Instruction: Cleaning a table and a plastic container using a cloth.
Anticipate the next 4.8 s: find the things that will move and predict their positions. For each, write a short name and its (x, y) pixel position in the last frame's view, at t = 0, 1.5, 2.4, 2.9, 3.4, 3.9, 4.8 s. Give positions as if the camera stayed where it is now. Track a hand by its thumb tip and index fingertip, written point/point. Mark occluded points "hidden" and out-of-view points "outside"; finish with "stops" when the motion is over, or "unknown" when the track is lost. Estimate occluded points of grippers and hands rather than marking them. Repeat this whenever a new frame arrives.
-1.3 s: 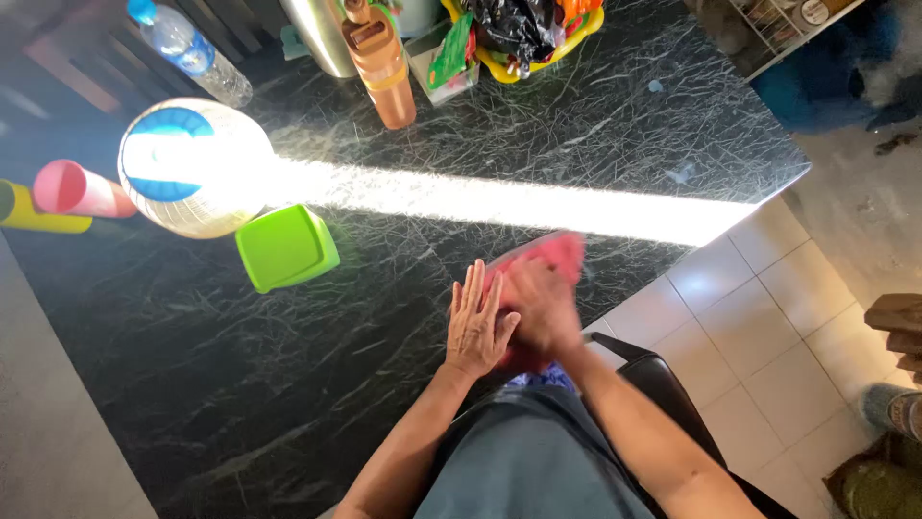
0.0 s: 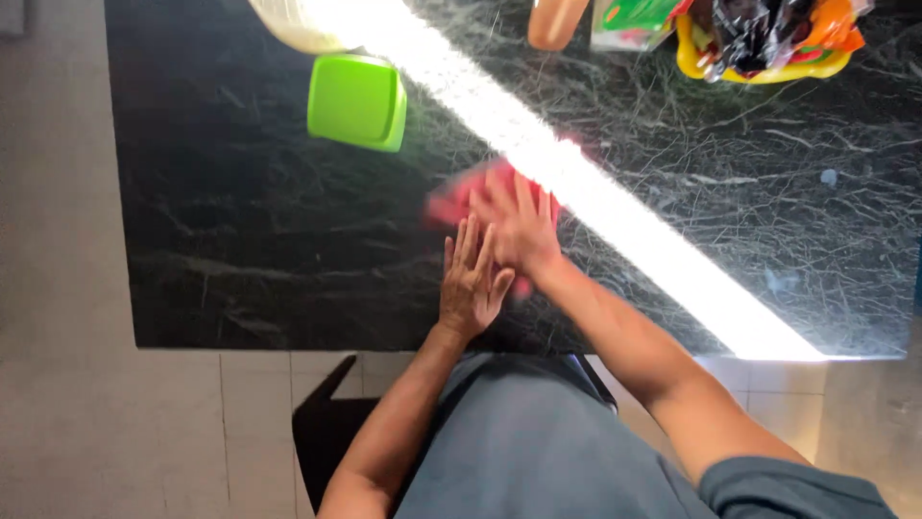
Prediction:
red cloth: (493, 209) (658, 304) (677, 265) (554, 247) (605, 261) (647, 224) (489, 303)
left hand: (512, 272)/(489, 226) (690, 356)/(711, 308) (638, 315)/(639, 263) (576, 298)/(562, 250) (572, 303)/(557, 253) (552, 304)/(529, 259) (539, 321)/(519, 283)
right hand: (488, 231)/(476, 193) (610, 325)/(644, 297) (669, 281)/(655, 259) (527, 296)/(525, 254) (568, 277)/(581, 245) (624, 226)/(646, 194) (529, 288)/(518, 259)

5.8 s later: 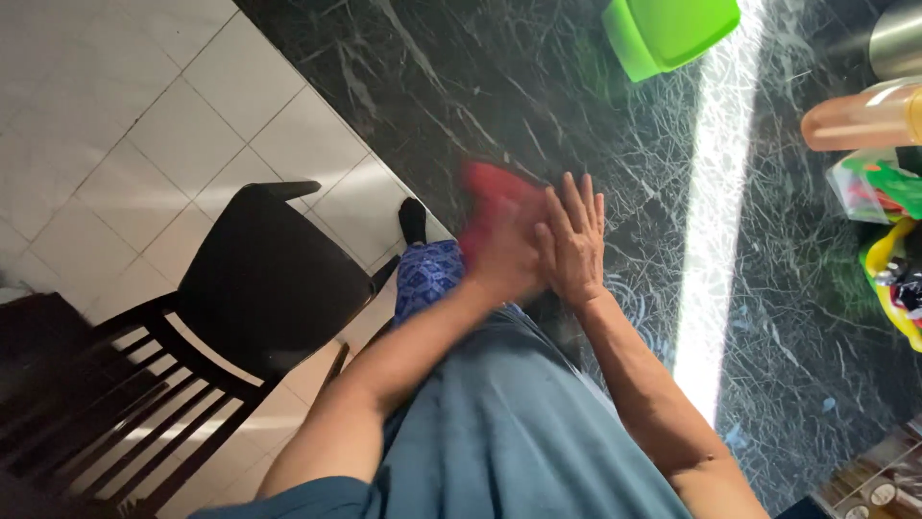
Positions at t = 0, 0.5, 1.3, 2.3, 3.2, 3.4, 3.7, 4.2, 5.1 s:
red cloth: (504, 213) (433, 168) (409, 161) (406, 131) (354, 7) (417, 79) outside (416, 72) (469, 112)
left hand: (550, 255)/(549, 208) (471, 189)/(444, 139) (430, 200)/(423, 152) (441, 166)/(431, 110) (399, 24)/outside (449, 120)/(443, 56) (429, 6)/outside (447, 97)/(448, 37) (498, 141)/(489, 80)
right hand: (542, 229)/(549, 191) (475, 230)/(477, 190) (389, 183)/(384, 136) (399, 146)/(399, 102) (386, 101)/(388, 45) (403, 89)/(414, 32) (418, 92)/(433, 40) (451, 133)/(470, 84) (528, 189)/(551, 153)

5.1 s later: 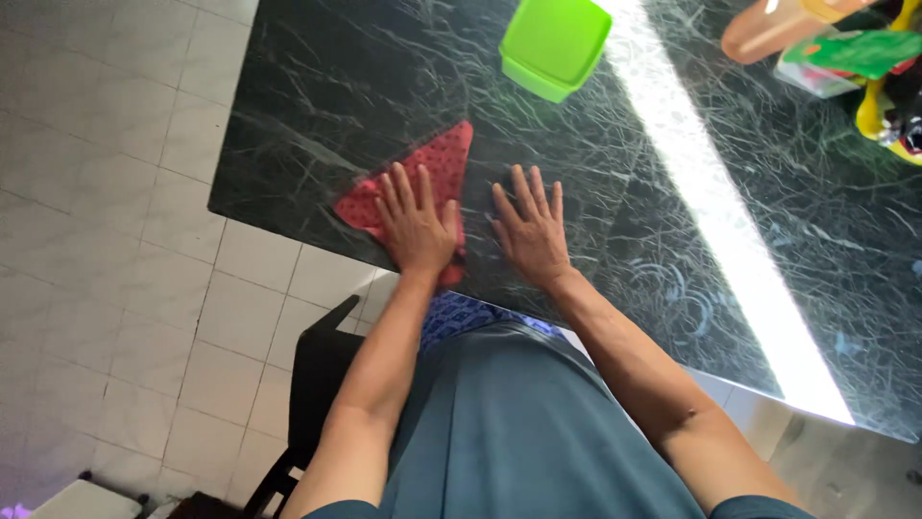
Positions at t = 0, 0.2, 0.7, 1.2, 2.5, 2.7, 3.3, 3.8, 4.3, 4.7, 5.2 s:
red cloth: (418, 195) (500, 245) (491, 224) (476, 180) (590, 237) (604, 187) (610, 172) (493, 187) (479, 175) (476, 184) (530, 206)
left hand: (453, 202)/(419, 164) (547, 283)/(535, 229) (528, 245)/(515, 197) (516, 195)/(497, 145) (593, 283)/(622, 234) (622, 209)/(647, 178) (628, 199)/(642, 164) (529, 213)/(516, 158) (520, 196)/(505, 144) (518, 207)/(510, 154) (553, 234)/(556, 179)
right hand: (497, 225)/(498, 188) (517, 235)/(520, 196) (530, 240)/(538, 202) (534, 246)/(544, 207) (577, 233)/(608, 195) (594, 225)/(623, 189) (600, 222)/(631, 185) (544, 209)/(574, 162) (525, 168)/(583, 109) (523, 166)/(556, 111) (543, 193)/(580, 147)

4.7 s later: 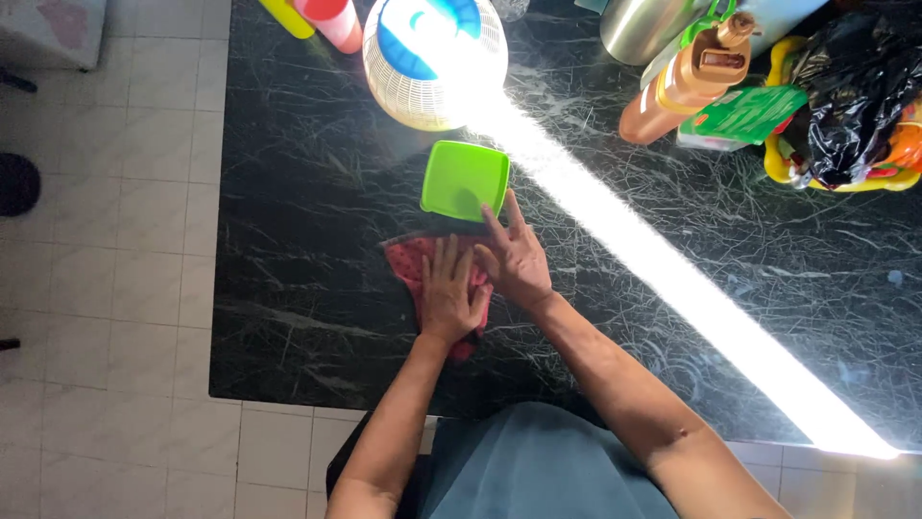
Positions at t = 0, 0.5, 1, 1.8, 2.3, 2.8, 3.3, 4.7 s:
red cloth: (444, 277) (497, 283) (487, 282) (541, 262) (569, 249) (562, 138) (576, 114) (571, 83)
left hand: (487, 287)/(466, 245) (525, 303)/(513, 255) (526, 293)/(500, 244) (584, 271)/(564, 224) (601, 262)/(585, 212) (587, 150)/(568, 107) (591, 131)/(585, 93) (598, 97)/(610, 62)
right hand: (478, 253)/(489, 205) (502, 271)/(519, 227) (507, 266)/(526, 224) (550, 241)/(573, 203) (576, 216)/(592, 178) (588, 201)/(605, 161) (579, 155)/(603, 110) (586, 116)/(613, 70)

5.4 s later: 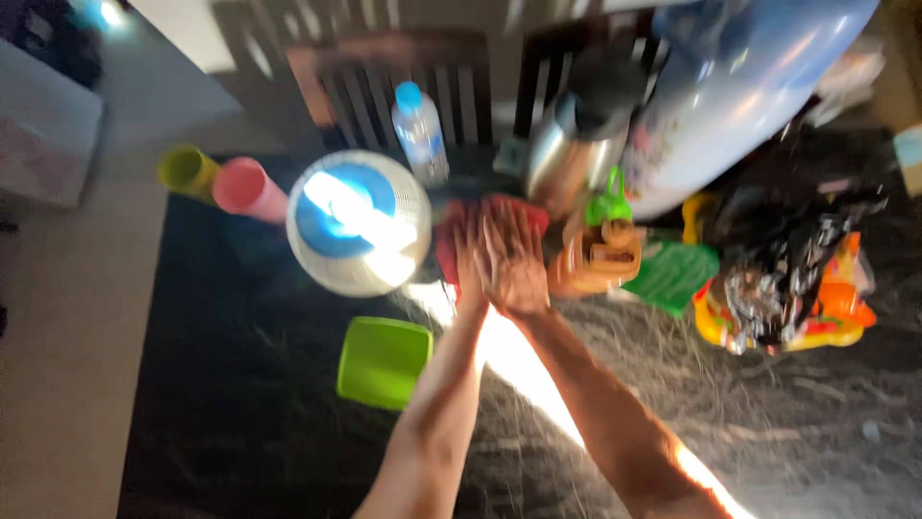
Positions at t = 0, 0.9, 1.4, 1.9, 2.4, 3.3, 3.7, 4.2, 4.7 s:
red cloth: (483, 238) (471, 239) (480, 240) (482, 282) (471, 305) (482, 316) (487, 324) (499, 348) (496, 348)
left hand: (502, 247)/(491, 211) (485, 231)/(466, 203) (498, 249)/(487, 215) (500, 285)/(499, 251) (498, 311)/(492, 274) (516, 323)/(509, 277) (513, 326)/(502, 285) (529, 360)/(514, 308) (527, 356)/(520, 310)
right hand: (477, 252)/(488, 210) (467, 254)/(493, 215) (469, 265)/(488, 228) (471, 267)/(492, 232) (484, 284)/(501, 248) (514, 344)/(528, 316) (516, 350)/(530, 315) (535, 354)/(553, 319) (523, 357)/(534, 327)

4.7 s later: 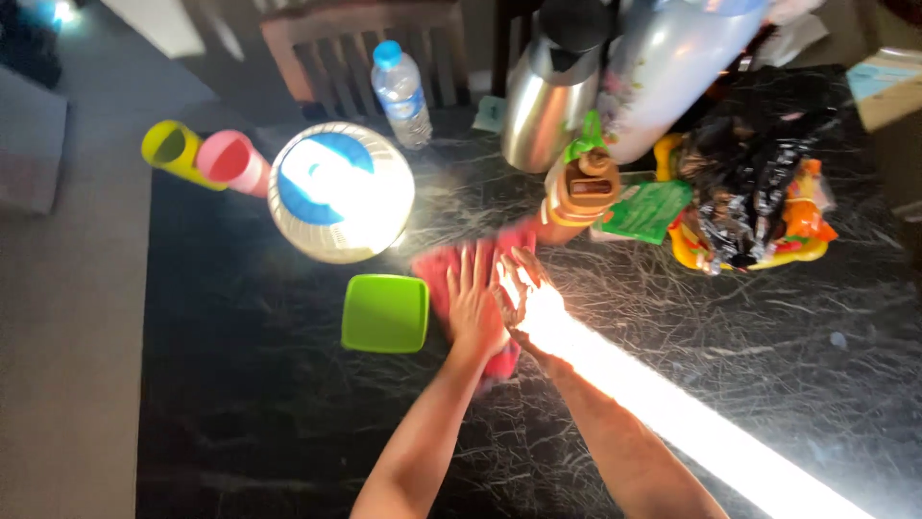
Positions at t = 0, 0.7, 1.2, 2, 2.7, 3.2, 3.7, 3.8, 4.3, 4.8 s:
red cloth: (475, 288) (458, 322) (473, 300) (483, 302) (499, 295) (514, 280) (530, 280) (522, 269) (508, 237) (472, 264)
green lidded plastic container: (385, 313) (365, 362) (376, 331) stops
orange-brown drinking bottle: (578, 198) (578, 198) (578, 198) (578, 198) (578, 198) (578, 204) (615, 222) (613, 222) (593, 223) (593, 223)
left hand: (504, 292)/(494, 252) (492, 330)/(472, 289) (504, 305)/(484, 267) (509, 313)/(502, 264) (535, 319)/(532, 269) (555, 290)/(542, 240) (570, 288)/(562, 244) (561, 271)/(550, 231) (542, 236)/(530, 200) (494, 268)/(486, 229)
right hand: (498, 287)/(504, 259) (494, 284)/(505, 247) (500, 288)/(515, 255) (518, 294)/(532, 268) (570, 242)/(667, 219) (555, 218)/(638, 183) (595, 228)/(654, 199) (595, 227)/(659, 197) (558, 281)/(642, 249) (491, 310)/(510, 273)

